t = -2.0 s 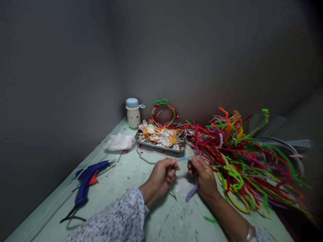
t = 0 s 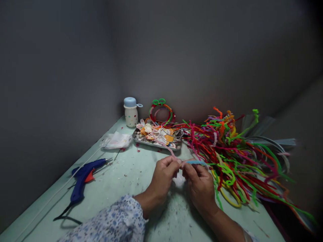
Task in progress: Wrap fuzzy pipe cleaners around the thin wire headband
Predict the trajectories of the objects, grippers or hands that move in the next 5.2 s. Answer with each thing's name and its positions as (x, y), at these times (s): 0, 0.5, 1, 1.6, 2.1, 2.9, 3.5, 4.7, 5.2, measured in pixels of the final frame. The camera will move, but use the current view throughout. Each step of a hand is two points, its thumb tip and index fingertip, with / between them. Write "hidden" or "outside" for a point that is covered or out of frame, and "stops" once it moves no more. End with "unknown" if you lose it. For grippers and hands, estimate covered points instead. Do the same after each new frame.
wire headband wrapped in pastel pipe cleaners: (198, 163) (197, 162) (196, 160) (196, 156) (196, 156) (196, 156) (196, 156) (199, 155) (200, 154)
pink pipe cleaner: (161, 146) (163, 146) (163, 145) (160, 138) (162, 142) (163, 148) (158, 149) stops
left hand: (181, 161)/(182, 170) (180, 161)/(181, 170) (181, 160)/(182, 170) (184, 162)/(182, 163) (183, 164)/(187, 159) (183, 163)/(186, 160) (184, 162)/(186, 161) (187, 162)/(188, 163) (186, 161)/(189, 162)
right hand: (185, 164)/(183, 169) (186, 163)/(182, 169) (186, 163)/(183, 167) (190, 158)/(187, 164) (190, 157)/(187, 163) (190, 158)/(187, 162) (191, 158)/(187, 162) (193, 158)/(189, 162) (194, 158)/(190, 161)

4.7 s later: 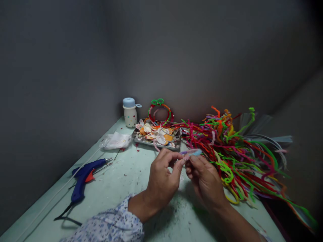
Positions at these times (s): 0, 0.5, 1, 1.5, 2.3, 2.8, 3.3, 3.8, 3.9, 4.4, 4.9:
wire headband wrapped in pastel pipe cleaners: (197, 153) (198, 152) (199, 152) (199, 151) (195, 140) (189, 134) (195, 150) (193, 151) stops
pink pipe cleaner: (156, 147) (155, 149) (155, 149) (157, 148) (180, 150) (183, 170) (169, 199) stops
left hand: (185, 160)/(186, 161) (184, 159)/(187, 160) (184, 159)/(187, 160) (187, 160)/(191, 163) (180, 150)/(183, 149) (177, 148)/(178, 145) (185, 159)/(187, 157) (187, 161)/(187, 166) (187, 161)/(187, 166) (186, 161)/(187, 166) (185, 165)/(188, 163)
right hand: (190, 156)/(187, 160) (192, 156)/(188, 159) (193, 155)/(188, 158) (193, 154)/(189, 158) (190, 157)/(180, 151) (182, 162)/(178, 154) (196, 150)/(188, 155) (193, 151)/(191, 158) stops

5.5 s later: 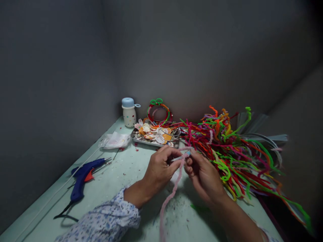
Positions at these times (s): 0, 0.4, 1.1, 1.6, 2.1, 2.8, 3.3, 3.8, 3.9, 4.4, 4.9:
wire headband wrapped in pastel pipe cleaners: (189, 151) (189, 150) (190, 151) (193, 151) (194, 151) (195, 154) stops
pink pipe cleaner: (166, 202) (143, 187) (124, 159) (136, 147) (141, 141) (147, 139) (156, 137) (152, 135) (151, 138) (158, 139) (159, 145)
left hand: (182, 160)/(182, 158) (182, 159)/(181, 160) (185, 158)/(182, 160) (185, 159)/(183, 161) (181, 155)/(182, 159) (180, 152)/(180, 159) (179, 152)/(174, 157) (180, 159)/(183, 156) (180, 159)/(183, 155) (182, 158)/(184, 156) (181, 158)/(183, 158)

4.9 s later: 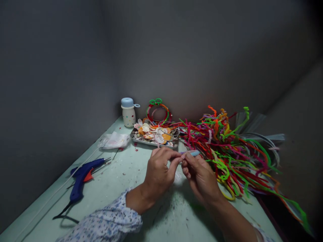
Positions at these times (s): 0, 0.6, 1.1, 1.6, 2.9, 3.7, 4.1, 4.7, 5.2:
pink pipe cleaner: (158, 145) (181, 159) (182, 159) (179, 165) (178, 180) (136, 167) (141, 130) (151, 127) (154, 123)

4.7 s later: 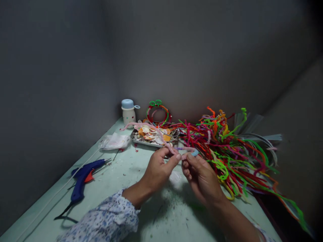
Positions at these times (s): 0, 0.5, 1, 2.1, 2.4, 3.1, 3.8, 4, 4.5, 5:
pink pipe cleaner: (151, 128) (153, 124) (161, 135) (165, 142) (166, 144) (181, 160) (180, 164) (176, 179) (176, 182) (171, 195)

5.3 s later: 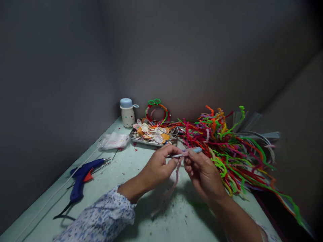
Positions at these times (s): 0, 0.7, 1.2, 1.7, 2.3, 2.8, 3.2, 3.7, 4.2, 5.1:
wire headband wrapped in pastel pipe cleaners: (197, 150) (194, 151) (194, 151) (194, 151) (195, 152) (195, 152) (193, 152) (191, 153) (191, 155) (194, 153)
pink pipe cleaner: (172, 190) (178, 200) (190, 196) (152, 145) (157, 126) (160, 128) (161, 130) (161, 136) (162, 137) (164, 141)
left hand: (180, 158)/(185, 157) (182, 158)/(183, 155) (182, 158)/(181, 158) (183, 156)/(180, 158) (179, 153)/(180, 157) (179, 152)/(180, 156) (179, 152)/(179, 157) (178, 152)/(177, 159) (176, 153)/(176, 161) (176, 157)/(175, 165)
right hand: (190, 151)/(189, 157) (188, 151)/(189, 158) (187, 153)/(186, 158) (186, 152)/(185, 158) (186, 153)/(184, 155) (186, 153)/(184, 156) (185, 153)/(182, 155) (181, 154)/(179, 157) (182, 157)/(181, 157) (184, 158)/(181, 162)

